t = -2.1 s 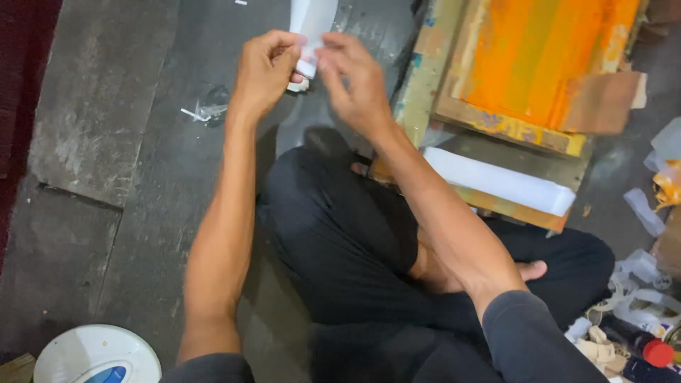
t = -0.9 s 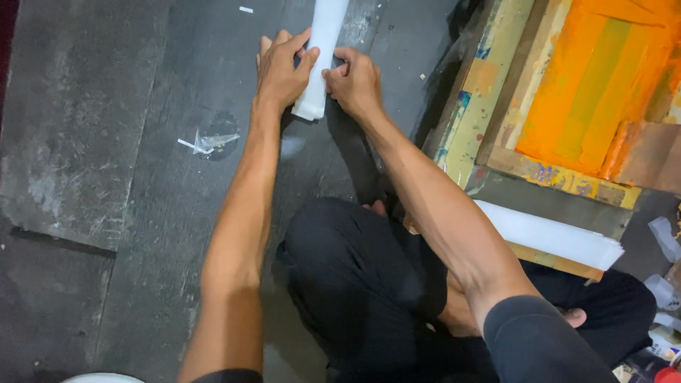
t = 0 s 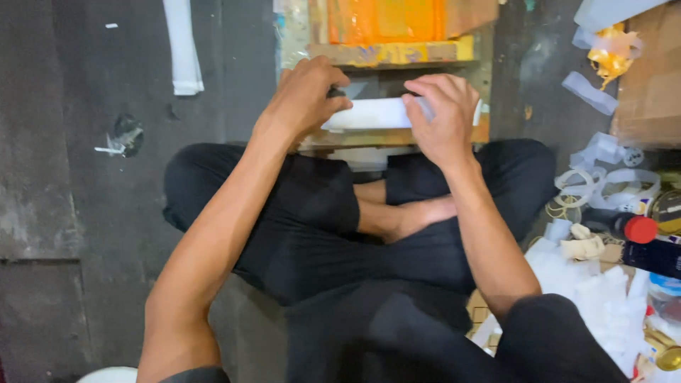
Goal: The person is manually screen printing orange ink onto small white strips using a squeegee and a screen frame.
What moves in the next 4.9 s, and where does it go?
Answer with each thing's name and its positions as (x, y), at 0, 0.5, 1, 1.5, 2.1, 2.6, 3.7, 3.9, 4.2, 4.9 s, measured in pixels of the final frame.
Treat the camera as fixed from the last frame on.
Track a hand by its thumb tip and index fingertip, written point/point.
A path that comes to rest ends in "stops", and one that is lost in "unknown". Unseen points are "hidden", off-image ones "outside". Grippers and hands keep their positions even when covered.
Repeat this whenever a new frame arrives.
wooden screen frame with orange ink: (388, 16) (388, 16) (388, 16) (388, 16) outside outside outside outside outside outside
translucent white strip: (388, 112) (401, 101) (453, 77) (471, 87) (462, 35) outside outside stops
left hand: (343, 105)/(342, 86) (362, 85)/(359, 78) (385, 38)/(386, 37) (355, 67)/(335, 10) outside outside outside outside outside outside
right hand: (405, 100)/(408, 87) (418, 97)/(422, 89) (500, 100)/(503, 80) (533, 108)/(532, 94) (510, 80)/(501, 62) (440, 60)/(440, 42) (426, 62)/(424, 40) stops

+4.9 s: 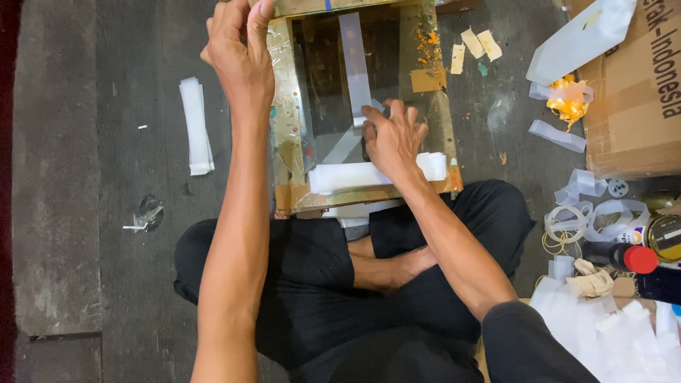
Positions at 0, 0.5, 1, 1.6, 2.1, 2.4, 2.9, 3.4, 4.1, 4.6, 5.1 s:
wooden screen frame with orange ink: (317, 5) (366, 54) (361, 65) (355, 62) stops
wooden squeegee: (427, 87) (427, 87) (427, 87) (409, 70) (350, 28) (358, 84) (364, 107) (351, 14) (361, 107) (358, 46) (355, 70)
translucent white strip: (355, 68) (366, 108) hidden hidden hidden hidden hidden hidden hidden hidden hidden
left hand: (269, 3)/(268, 1) (305, 97)/(288, 77) (316, 139)/(300, 117) (306, 62)/(291, 64) (298, 67)/(291, 61) (297, 67)/(293, 65) (291, 59)/(287, 58) stops
right hand: (372, 126)/(365, 109) (383, 146)/(379, 132) (384, 146)/(379, 134) (404, 84)/(416, 73) (354, 38)/(346, 18) (363, 93)/(353, 74) (369, 118)/(361, 101) (354, 26)/(348, 6) (367, 116)/(355, 101) (365, 57)/(360, 38) (360, 79)/(352, 61)

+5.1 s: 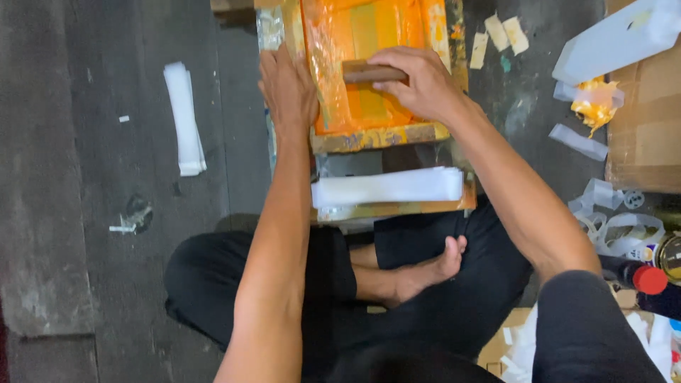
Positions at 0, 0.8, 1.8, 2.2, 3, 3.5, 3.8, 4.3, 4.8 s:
wooden squeegee: (375, 72) (390, 84) (396, 94) (396, 94) (373, 0) (381, 109) (385, 111) (373, 1) (375, 95)
left hand: (299, 57)/(292, 45) (303, 61)/(295, 49) (307, 64)/(298, 66) (309, 83)/(300, 90) (298, 52)/(292, 45) (296, 55)/(289, 46) (295, 52)/(288, 43) (299, 60)/(295, 53) (294, 51)/(287, 42)
right hand: (381, 84)/(373, 62) (394, 98)/(386, 79) (403, 104)/(395, 88) (403, 105)/(399, 89) (378, 12)/outside (390, 119)/(378, 99) (391, 122)/(379, 105) (377, 15)/outside (377, 111)/(375, 85)

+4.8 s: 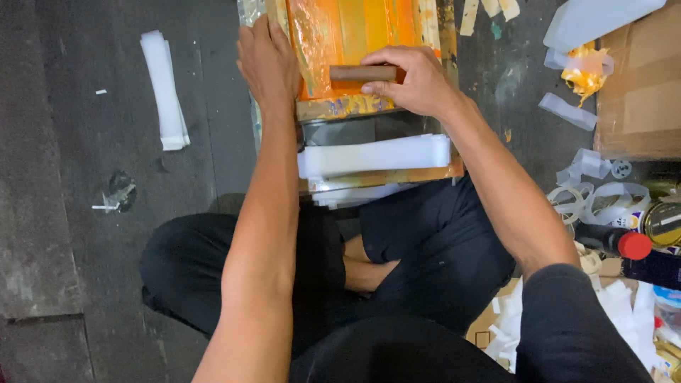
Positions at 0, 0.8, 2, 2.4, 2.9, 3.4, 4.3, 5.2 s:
wooden squeegee: (364, 74) (364, 6) (373, 62) outside (367, 85) (369, 70) (368, 74) (434, 29)
left hand: (277, 28)/(269, 19) (283, 43)/(279, 44) (281, 32)/(273, 28) (275, 29)/(271, 27) (278, 24)/(274, 27) (280, 26)/(275, 24) (280, 21)/(272, 19) (287, 69)/(284, 72)
right hand: (366, 91)/(363, 64) (365, 22)/outside (373, 75)/(382, 55) outside (370, 95)/(366, 77) (373, 81)/(373, 66) (374, 84)/(368, 65) (437, 45)/(457, 30)

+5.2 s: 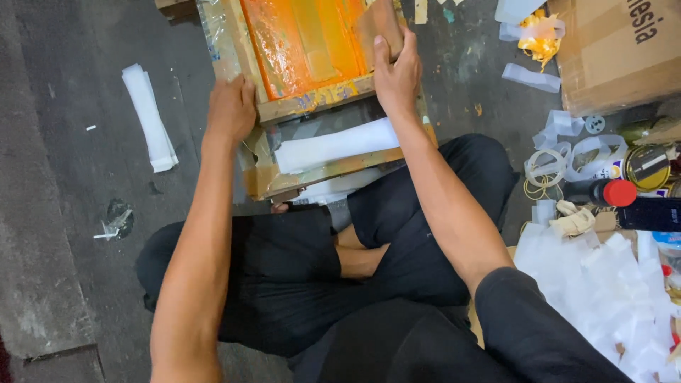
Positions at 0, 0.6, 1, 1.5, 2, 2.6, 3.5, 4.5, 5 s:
wooden screen frame with orange ink: (309, 45) (314, 33) (290, 5) outside (312, 19) (300, 45) (307, 80) stops
wooden squeegee: (380, 29) (391, 13) stops
translucent white strip: hidden (321, 80) (321, 80) (300, 47) (339, 94) (248, 36) (117, 121) (145, 113) (144, 112)
left hand: (249, 85)/(248, 88) (259, 83)/(232, 50) (212, 12)/outside outside (237, 45)/(207, 15) (266, 114)/(249, 96) (116, 136)/(110, 126) (173, 139)/(136, 130) (165, 133)/(128, 112)
right hand: (379, 42)/(396, 26) (388, 82)/(394, 60) (334, 95)/(327, 76) (325, 102)/(322, 84) (378, 115)/(363, 87) (287, 4)/outside (161, 154)/(147, 123) (183, 158)/(175, 141) (186, 151)/(177, 134)

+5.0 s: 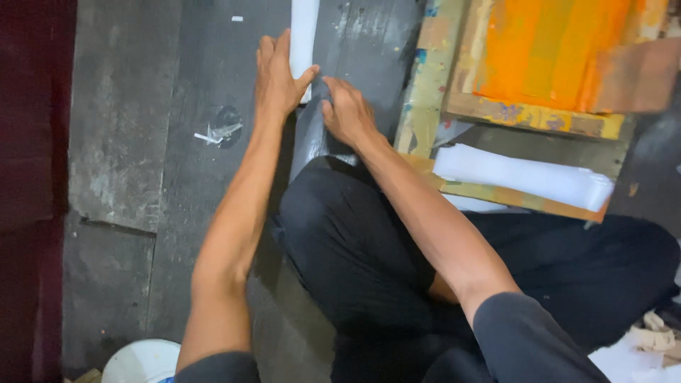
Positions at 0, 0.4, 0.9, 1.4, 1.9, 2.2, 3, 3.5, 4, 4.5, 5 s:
translucent white strip: hidden hidden hidden hidden hidden hidden (514, 167) (516, 169) (535, 170) (550, 162) (569, 165)
left hand: (312, 70)/(289, 30) (438, 67)/(422, 57) (470, 177)/(499, 149) (482, 181)/(506, 153) (456, 180)/(478, 149) (460, 179)/(478, 149) (468, 179)/(464, 130) (453, 161)/(457, 144) (466, 154)/(458, 150) (492, 129)/(495, 124) (443, 122)/(445, 73)
right hand: (329, 104)/(327, 80) (466, 134)/(470, 111) (578, 178)/(596, 161) (594, 170)/(592, 153) (644, 179)/(642, 160) (609, 185)/(628, 154) (585, 199)/(617, 160) (597, 183)/(602, 178) (622, 186)/(631, 186) (618, 194)/(639, 167) (648, 198)/(654, 185)

